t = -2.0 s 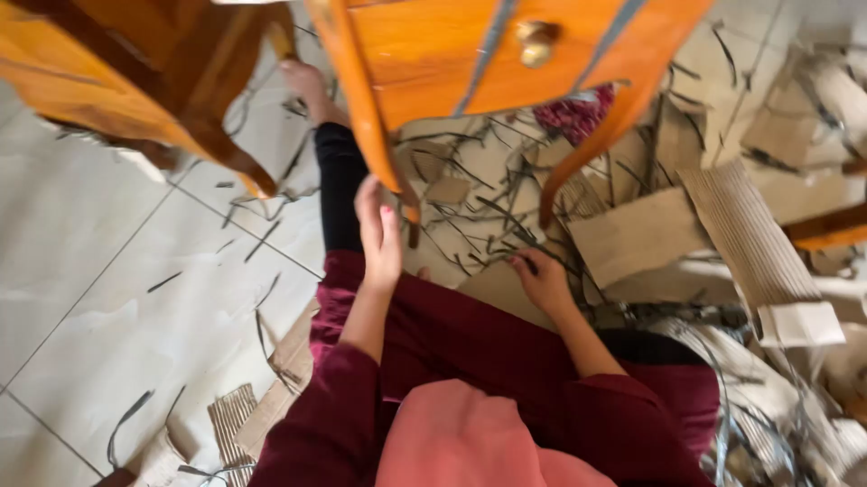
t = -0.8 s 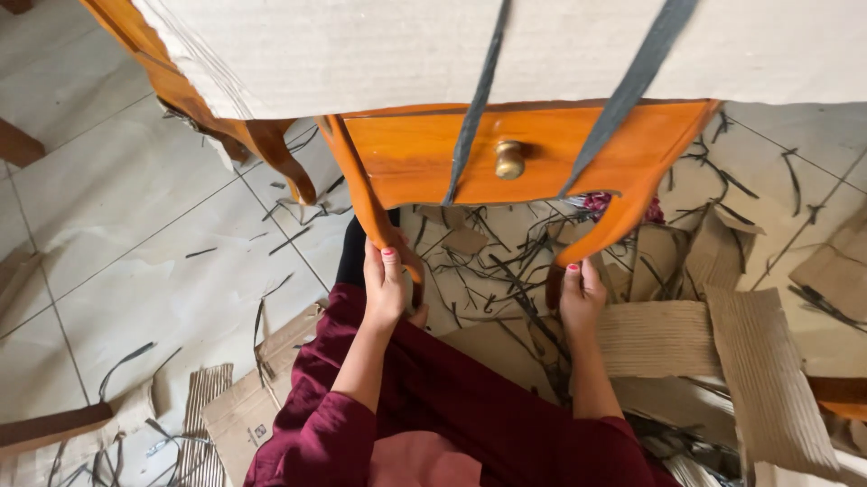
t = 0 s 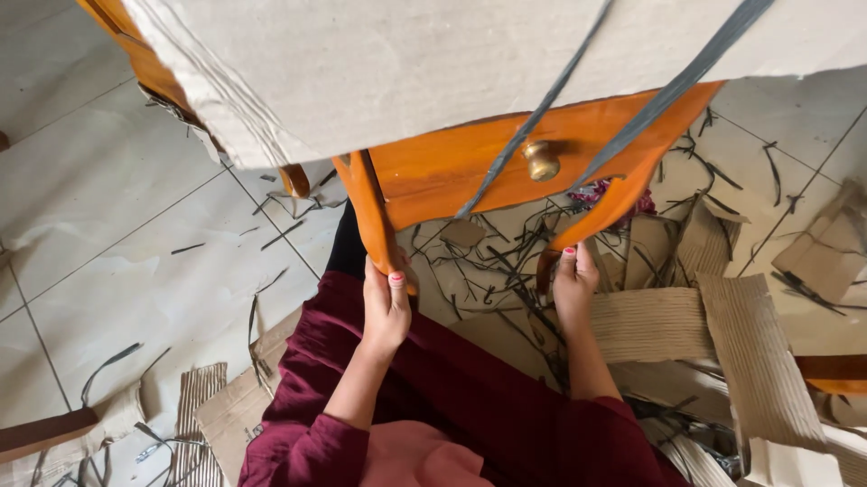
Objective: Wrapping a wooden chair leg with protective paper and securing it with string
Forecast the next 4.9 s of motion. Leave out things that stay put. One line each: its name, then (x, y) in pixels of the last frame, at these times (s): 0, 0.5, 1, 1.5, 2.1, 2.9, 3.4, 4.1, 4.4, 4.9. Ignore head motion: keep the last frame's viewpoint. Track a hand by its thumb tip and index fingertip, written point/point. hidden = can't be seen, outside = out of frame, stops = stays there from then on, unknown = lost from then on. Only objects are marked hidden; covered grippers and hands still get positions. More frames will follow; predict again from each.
orange wooden nightstand with brass knob: (515, 135) (502, 132) (501, 137) (504, 134) (475, 169) stops
corrugated paper strip with folded end: (761, 376) (761, 376) (761, 376) (761, 376) (761, 376) (761, 376) (709, 370) (667, 330) (601, 290) (551, 329)
long curled cardboard strip: (664, 387) (664, 387) (664, 387) (664, 387) (664, 387) (664, 387) (653, 378) (742, 397) (687, 332) (649, 289)
left hand: (393, 268)/(399, 253) (395, 274)/(396, 253) (390, 275)/(400, 259) (403, 258)/(389, 232) (454, 380)/(428, 345) (670, 446)/(672, 430) (672, 431)/(695, 410) (591, 389)/(592, 381) (502, 375)/(503, 370) (434, 375)/(440, 363)
right hand: (568, 248)/(574, 233) (559, 249)/(570, 238) (552, 251)/(565, 243) (533, 353)/(526, 340) (540, 394)/(531, 382) (769, 458)/(770, 454) (740, 475)/outside (675, 391)/(665, 399) (619, 361)/(615, 399) (607, 394)/(595, 382)

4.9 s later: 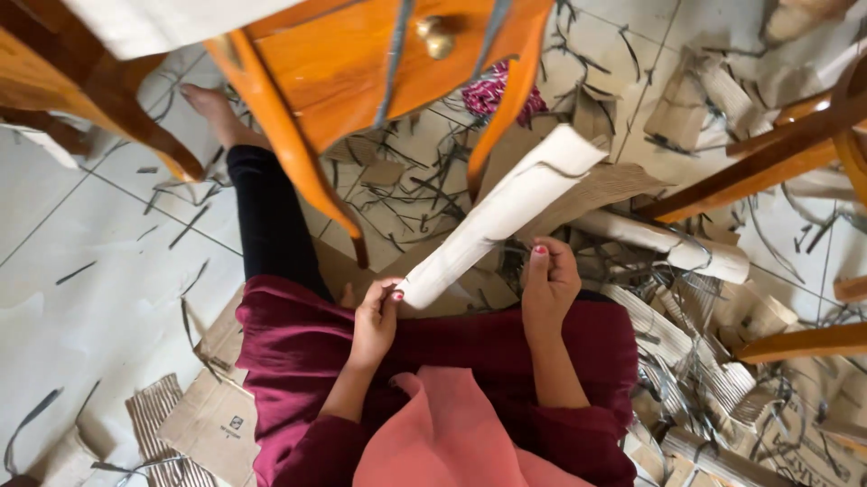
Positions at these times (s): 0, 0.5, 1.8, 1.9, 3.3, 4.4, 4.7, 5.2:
corrugated paper strip with folded end: (488, 227) (464, 225) (375, 210) (394, 221) (378, 201) (358, 217) (358, 212) (351, 197)
long curled cardboard strip: (555, 160) (494, 154) (326, 195) stops
gray plastic string: (512, 246) (472, 249) (502, 206) (443, 227) (406, 221) (434, 197) (432, 217) (421, 226)
left hand: (399, 293)/(402, 281) (397, 281)/(399, 269) (307, 206)/(323, 196) (320, 205)/(335, 198) (348, 250)/(341, 244) (363, 238)/(337, 232) (358, 228)/(347, 223) (343, 211)/(338, 214)
right hand: (543, 249)/(532, 244) (502, 206)/(498, 204) (473, 195)/(502, 152) (408, 235)/(423, 182) (386, 213)/(383, 206) (457, 207)/(442, 188) (440, 214)/(422, 210) (424, 210)/(400, 183)

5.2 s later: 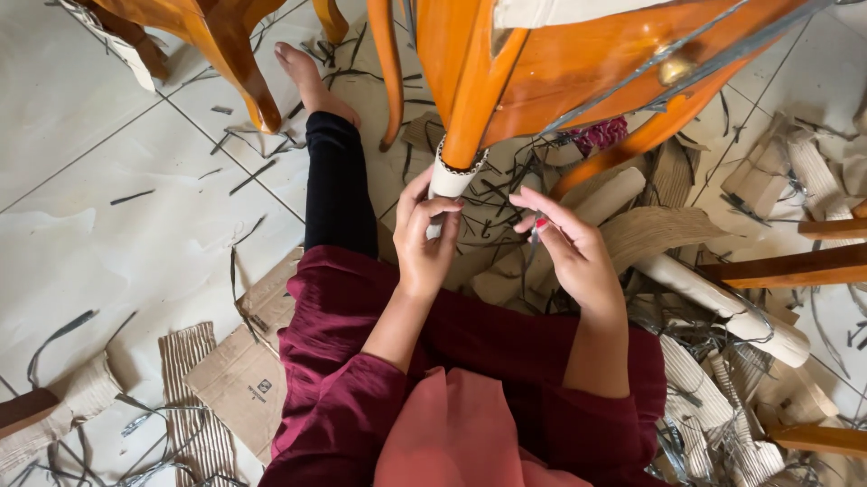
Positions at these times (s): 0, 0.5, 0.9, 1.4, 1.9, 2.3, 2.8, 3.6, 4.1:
corrugated paper strip with folded end: (450, 187) (447, 187) (448, 183) (449, 184) (455, 179) (451, 181) (452, 182) (449, 167) (448, 172)
gray plastic string: (534, 237) (537, 175) (526, 168) (481, 183) (487, 210) (399, 170) (403, 235) (491, 196) (472, 194)
left hand: (459, 203)/(458, 206) (459, 202)/(426, 169) (461, 204)/(431, 171) (460, 201)/(432, 172) (426, 187)/(439, 168) (427, 161)/(433, 140) (441, 192)/(435, 182) (461, 191)/(469, 188) (467, 193)/(475, 189)
right hand: (540, 221)/(524, 188) (525, 199)/(543, 175) (518, 187)/(528, 183) (479, 186)/(482, 175) (444, 192)/(462, 163) (436, 190)/(457, 155) (470, 193)/(474, 167) (500, 205)/(494, 187) (491, 228)/(468, 204)

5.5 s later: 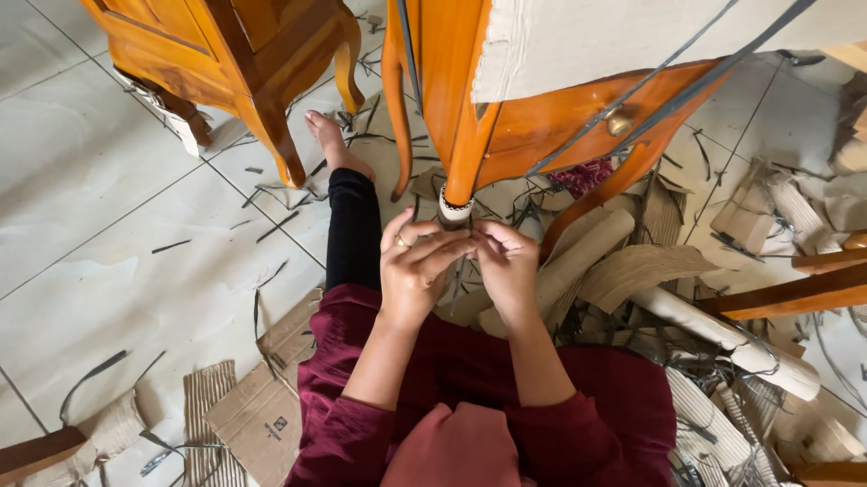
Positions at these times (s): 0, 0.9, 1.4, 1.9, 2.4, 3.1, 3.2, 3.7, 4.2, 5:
gray plastic string: (471, 233) (474, 218) (473, 229) (476, 242) (473, 237) (458, 237) (460, 233) (453, 231) (449, 223) (456, 224)
left hand: (465, 243)/(473, 245) (449, 244)/(463, 248) (453, 243)/(463, 249) (452, 245)/(465, 251) (458, 252)/(469, 258) (445, 239)/(446, 242) (443, 237)/(443, 238) (434, 218)/(434, 222) (421, 210)/(420, 215) (448, 226)/(444, 229)
right hand: (471, 235)/(463, 227) (471, 229)/(473, 213) (462, 247)/(474, 219) (490, 242)/(486, 239) (470, 243)/(473, 237) (518, 233)/(519, 234) (516, 231)/(520, 232) (483, 239)/(481, 250) (481, 217)/(474, 232) (471, 219)/(468, 231)

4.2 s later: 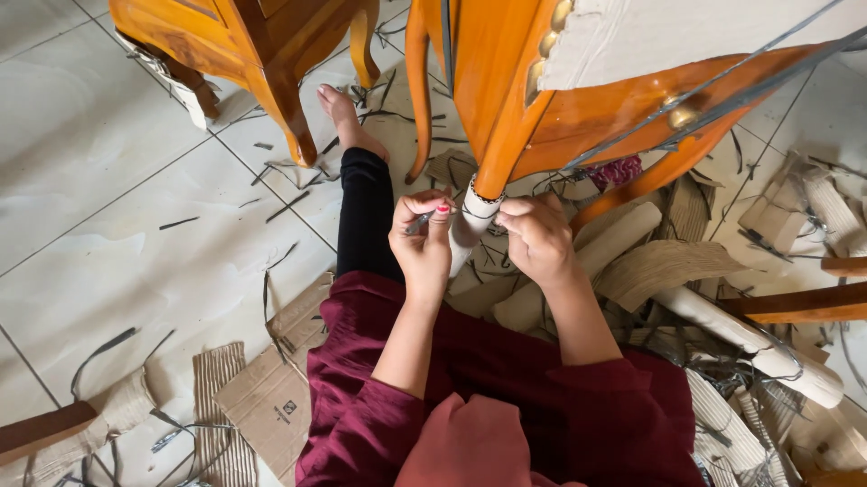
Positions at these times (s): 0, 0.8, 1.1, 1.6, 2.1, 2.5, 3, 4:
gray plastic string: (474, 214) (483, 216) (499, 218) (488, 220) (477, 193) (465, 211) stops
left hand: (445, 198)/(443, 204) (474, 218)/(470, 221) (477, 221)/(484, 220) (477, 222)/(481, 220) (467, 228)/(447, 195) (462, 225)/(440, 214) (460, 224)/(440, 209) (470, 228)/(433, 216)
right hand: (508, 209)/(500, 224) (498, 211)/(495, 223) (513, 237)/(514, 255) (488, 224)/(500, 210) (480, 214)/(480, 215) (483, 219)/(469, 217) (483, 223)/(472, 224) (481, 230)/(483, 229)

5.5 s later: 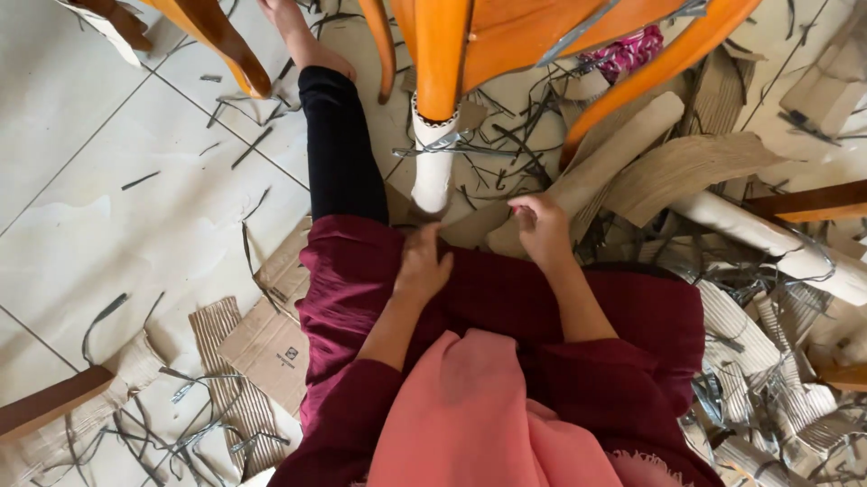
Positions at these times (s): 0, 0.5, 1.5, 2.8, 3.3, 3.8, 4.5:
gray plastic string: hidden hidden hidden (452, 231) (447, 244) (466, 257) (496, 236)
left hand: (452, 255)/(441, 223) (460, 285)/(468, 276) (491, 255)/(469, 210) (432, 231)/(447, 241) (454, 254)/(464, 264) (517, 278)/(513, 257) (538, 276)/(524, 236)
right hand: (517, 209)/(509, 200) (528, 225)/(540, 229) (513, 230)/(501, 234) (500, 253)/(498, 256) (523, 243)/(530, 234) (542, 222)/(548, 218) (537, 227)/(545, 221)

